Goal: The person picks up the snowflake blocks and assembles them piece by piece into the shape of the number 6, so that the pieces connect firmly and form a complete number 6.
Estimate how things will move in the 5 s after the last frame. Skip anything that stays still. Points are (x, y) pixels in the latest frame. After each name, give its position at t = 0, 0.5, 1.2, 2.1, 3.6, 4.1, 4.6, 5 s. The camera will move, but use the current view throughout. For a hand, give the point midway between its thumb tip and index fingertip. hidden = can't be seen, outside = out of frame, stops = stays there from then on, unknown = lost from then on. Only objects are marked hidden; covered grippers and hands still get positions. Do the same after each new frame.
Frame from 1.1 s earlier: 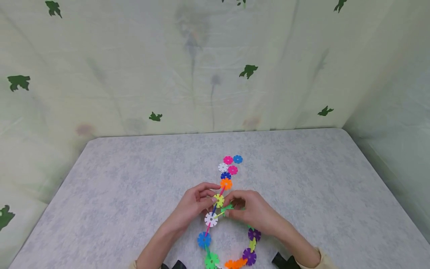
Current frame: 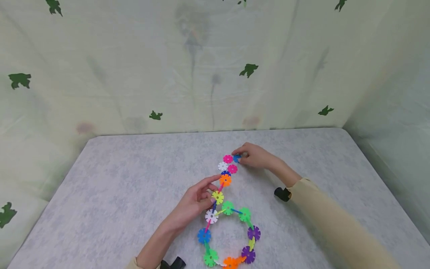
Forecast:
light blue snowflake block: (237, 158) (241, 162) (239, 177) (239, 178) (231, 178) stops
pink snowflake block: (232, 169) (232, 169) (232, 169) (232, 169) (232, 169) (237, 171) (243, 177) (242, 179)
right hand: (230, 158) (234, 162) (233, 176) (233, 178) (227, 169) (230, 171) (236, 174) (235, 177)

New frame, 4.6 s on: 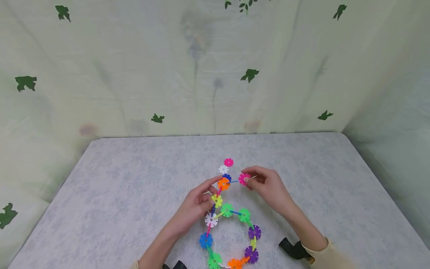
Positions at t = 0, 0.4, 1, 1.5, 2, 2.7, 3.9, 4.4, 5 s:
light blue snowflake block: (234, 182) (233, 183) (233, 184) (232, 185) (229, 187) (224, 186) (220, 182) stops
pink snowflake block: (244, 179) (243, 181) (241, 183) (240, 184) (237, 185) (232, 183) (226, 177) stops
pink snowflake block: (228, 162) (228, 162) (228, 162) (228, 162) (228, 162) (228, 162) (237, 178) stops
right hand: (237, 177) (236, 179) (234, 180) (233, 180) (231, 172) (220, 163) (232, 179) (231, 179) (228, 181)

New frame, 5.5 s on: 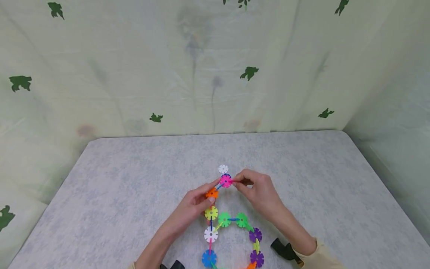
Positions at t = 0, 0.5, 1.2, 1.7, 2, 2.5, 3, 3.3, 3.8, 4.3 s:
pink snowflake block: (226, 181) (221, 178) (221, 177) (221, 177) (222, 177) (215, 183) (211, 186) (212, 187) (209, 187) (207, 187)
pink snowflake block: (233, 182) (229, 179) (230, 177) (229, 178) (230, 179) (224, 183) (220, 187) (220, 188) (218, 188) (216, 187)
white snowflake block: (223, 169) (223, 169) (228, 170) (242, 175) (242, 179) (234, 183) (229, 186) (229, 187) (226, 187) (225, 186)
dark blue snowflake block: (227, 176) (227, 176) (227, 176) (227, 176) (227, 176) (227, 176) (227, 176) (227, 176) (226, 179) (234, 184)
right hand: (227, 184) (226, 170) (223, 169) (236, 173) (236, 177) (229, 181) (225, 186) (224, 185) (222, 178) (226, 187)

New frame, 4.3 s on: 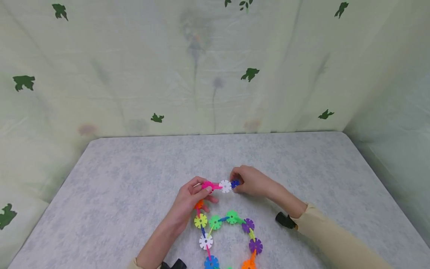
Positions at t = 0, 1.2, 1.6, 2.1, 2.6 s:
right hand: (226, 187) (230, 189) (229, 189) (232, 189) (233, 224)

